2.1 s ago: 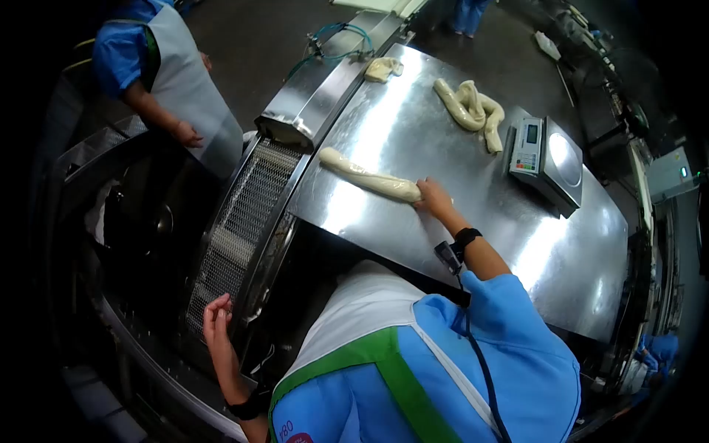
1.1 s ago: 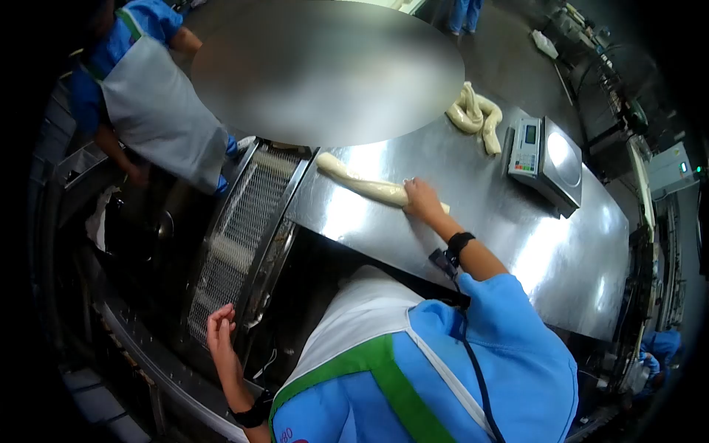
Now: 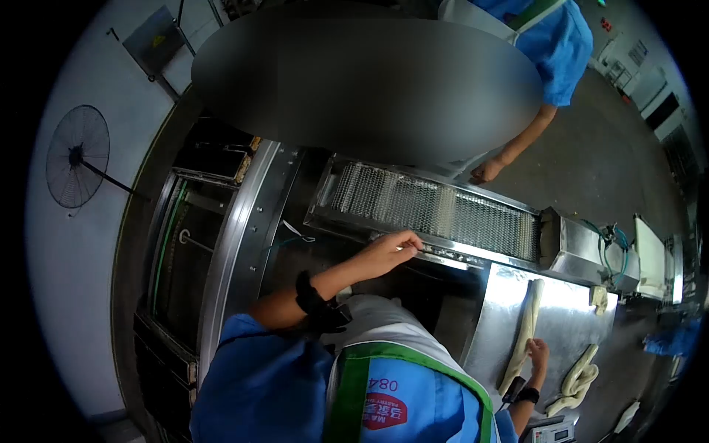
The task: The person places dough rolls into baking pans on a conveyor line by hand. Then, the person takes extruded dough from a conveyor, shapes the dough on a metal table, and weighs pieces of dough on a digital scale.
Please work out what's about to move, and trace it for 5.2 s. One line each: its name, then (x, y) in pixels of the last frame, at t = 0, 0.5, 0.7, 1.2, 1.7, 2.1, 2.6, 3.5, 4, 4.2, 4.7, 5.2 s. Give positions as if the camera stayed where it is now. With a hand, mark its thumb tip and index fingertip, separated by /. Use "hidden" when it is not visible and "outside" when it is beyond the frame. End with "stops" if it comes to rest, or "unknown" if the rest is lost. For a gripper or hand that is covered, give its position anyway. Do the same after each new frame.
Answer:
long dough roll: (525, 336) (526, 280) (519, 288) (518, 299) (517, 296) (518, 298) (520, 305) (520, 300) (511, 306) (505, 316) (546, 328) (472, 226)
long dough roll: hidden hidden hidden hidden hidden hidden hidden (528, 187) (509, 187) (494, 199) (515, 220) (333, 161)
left hand: (413, 249)/(418, 246) (364, 192)/(371, 195) (393, 189)/(401, 192) (436, 195)/(441, 197) (445, 200)/(448, 200) (453, 202)/(459, 201) (452, 204)/(459, 202) (485, 195)/(490, 188) (492, 195)/(499, 177) (487, 202)/(492, 193) (531, 208)/(528, 212) (202, 180)/(239, 133)
right hand: (529, 338)/(530, 339) (518, 291)/(532, 281) (512, 297)/(528, 285) (509, 312)/(529, 298) (507, 309)/(529, 295) (508, 313)/(530, 301) (561, 316)/(584, 312) (511, 323)/(531, 310) (503, 331)/(523, 318) (496, 345)/(516, 330) (552, 349)/(550, 343) (471, 217)/(460, 206)

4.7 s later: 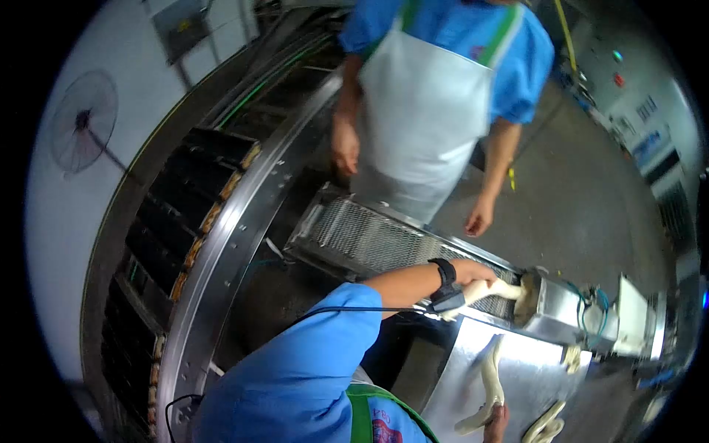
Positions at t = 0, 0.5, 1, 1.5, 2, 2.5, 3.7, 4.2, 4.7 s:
long dough roll: (492, 388) (426, 298) (181, 218) (175, 229) (222, 150) (239, 117) stops
long dough roll: (479, 290) (321, 217) (165, 259) (163, 258) (223, 137) stops
long dough roll: hidden hidden hidden hidden hidden hidden (504, 267) (483, 287) (426, 264)
black multi-slot baking pan: (188, 205) (188, 205) (188, 205) (188, 205) (188, 205) (213, 144) (226, 129) (217, 153) (209, 176)
left hand: (493, 285)/(491, 287) (211, 234)/(244, 193) (152, 254)/(154, 252) (171, 258)/(159, 245) (139, 250)/(133, 238) (188, 189)/(193, 191) (203, 185)/(196, 177) (180, 199)/(176, 209) (165, 220)/(158, 227)
right hand: (493, 407)/(494, 401) (416, 300)/(414, 284) (153, 219)/(160, 216) (188, 250)/(185, 234) (217, 167)/(220, 157) (329, 242)/(335, 232) (495, 279)/(495, 289) (477, 285)/(481, 283) (439, 274)/(438, 268)

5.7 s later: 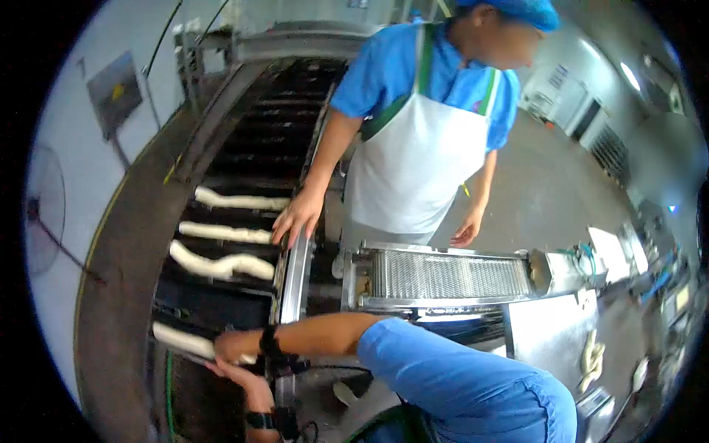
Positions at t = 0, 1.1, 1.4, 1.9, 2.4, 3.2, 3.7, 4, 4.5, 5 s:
long dough roll: (199, 347) (218, 343) stops
black multi-slot baking pan: (222, 269) (274, 224) (257, 238) (238, 283) (239, 293) (229, 300) stops
left hand: (217, 343)/(214, 337) (259, 287)/(246, 277) (245, 299)/(234, 288) (229, 317)/(212, 323) (227, 336)/(212, 336) (228, 309)/(226, 294) (224, 332)/(227, 332) (224, 335)/(222, 330) (259, 315)/(245, 298) (281, 309)/(265, 294)
right hand: (222, 356)/(221, 355) (447, 277)/(446, 272) (486, 294)/(487, 297) (472, 304)/(472, 302) (451, 305)/(450, 305) (450, 294)/(449, 293) (460, 278)/(461, 277) (466, 273)/(468, 274) (492, 280)/(493, 280) (499, 328)/(502, 330)

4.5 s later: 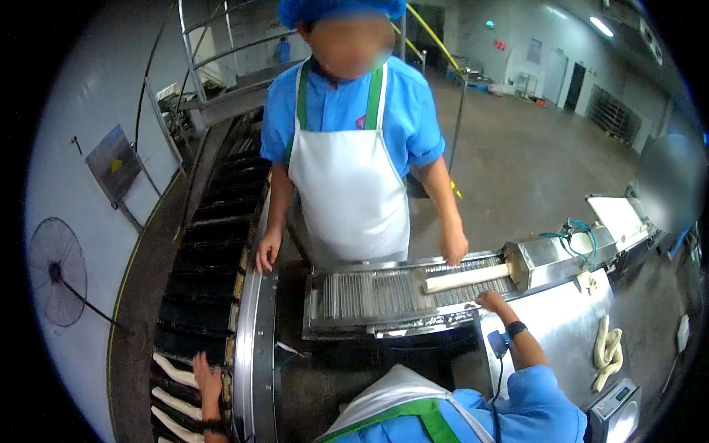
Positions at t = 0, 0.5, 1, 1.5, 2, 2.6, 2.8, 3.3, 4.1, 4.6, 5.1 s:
long dough roll: hidden hidden (437, 354) (437, 354) (437, 354) (437, 354) (437, 354) (428, 328) (147, 335) (183, 342) (194, 331)
black multi-slot baking pan: hidden (211, 279) (211, 279) (218, 292) (218, 305) (220, 277) (225, 261) (206, 282) (184, 323) (182, 313) (187, 303)
left hand: (214, 366)/(201, 351) (243, 360)/(227, 348) (234, 364)/(219, 355) (226, 317)/(229, 317) (223, 341)/(227, 353) (232, 328)/(226, 320) (222, 309)/(214, 304) (205, 338)/(205, 340) (192, 358)/(204, 363) (193, 353)/(201, 360) (194, 345)/(207, 343)
right hand: (474, 301)/(478, 299) (500, 350)/(505, 351) (502, 341)/(509, 343) (508, 361)/(515, 364) (512, 369)/(520, 374) (495, 347)/(502, 347) (500, 329)/(505, 325) (472, 321)/(472, 315) (171, 335)/(176, 322) (202, 337)/(199, 331) (197, 345)/(204, 341)

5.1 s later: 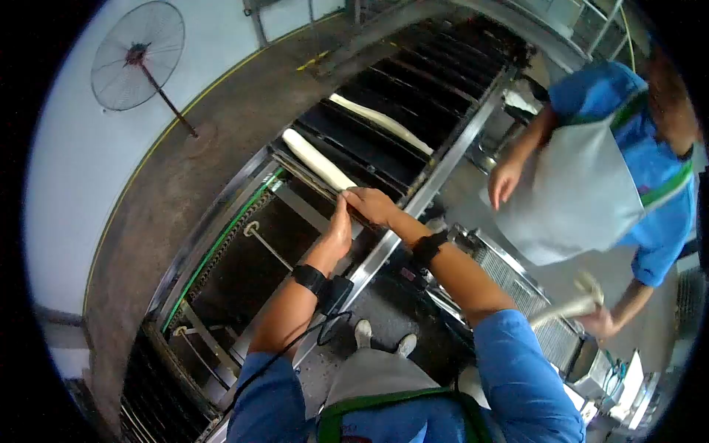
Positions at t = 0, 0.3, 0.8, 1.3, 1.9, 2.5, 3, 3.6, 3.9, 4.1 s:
long dough roll: hidden hidden (591, 330) (591, 330) (586, 325) (570, 333) (569, 276) (330, 207) (309, 215) (297, 222)
black multi-slot baking pan: (371, 133) (383, 125) (393, 128) (428, 125) (408, 124) (389, 140) (366, 153) (349, 184) (241, 277) (241, 277)
left hand: (342, 195)/(350, 196) (370, 184)/(349, 193) (379, 192)/(352, 198) (412, 179)/(397, 194) (389, 191)/(373, 202) (361, 212)/(350, 223) (335, 239)/(314, 241) (303, 255)/(291, 239) (341, 264)/(343, 268) (333, 274)/(334, 273)
right hand: (346, 196)/(350, 194) (451, 255)/(451, 238) (533, 313)/(536, 306) (585, 318)/(592, 313) (594, 336)/(602, 327) (586, 346)/(591, 340) (579, 281)/(574, 265) (414, 210)/(409, 201) (464, 259)/(459, 252) (494, 279)/(489, 274)

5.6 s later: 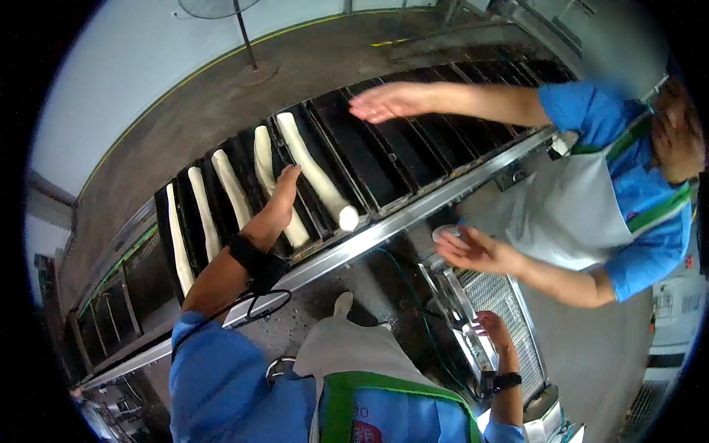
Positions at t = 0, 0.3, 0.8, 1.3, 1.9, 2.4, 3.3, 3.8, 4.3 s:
long dough roll: (312, 172) (319, 166) (322, 142) (212, 212) (212, 212) hidden hidden hidden hidden
long dough roll: hidden hidden hidden hidden hidden hidden (531, 386) (527, 375) (530, 367)
black multi-slot baking pan: hidden hidden hidden (477, 99) (416, 104) (462, 105) (486, 114) (467, 112) (437, 116)
left hand: (300, 166)/(294, 166) (320, 194)/(338, 187) (310, 183)/(322, 179) (305, 188)/(312, 174) (375, 131)/(386, 137) (399, 156)/(405, 132) (409, 150)/(389, 148) (381, 160)/(378, 151) (348, 144)/(328, 156)
right hand: (482, 317)/(477, 314) (489, 289)/(485, 285) (513, 276)/(508, 274) (493, 347)/(490, 344) (482, 389)/(480, 385) (506, 369)/(504, 368) (523, 391)/(523, 391) (532, 371)/(527, 378) (528, 358)/(532, 364)

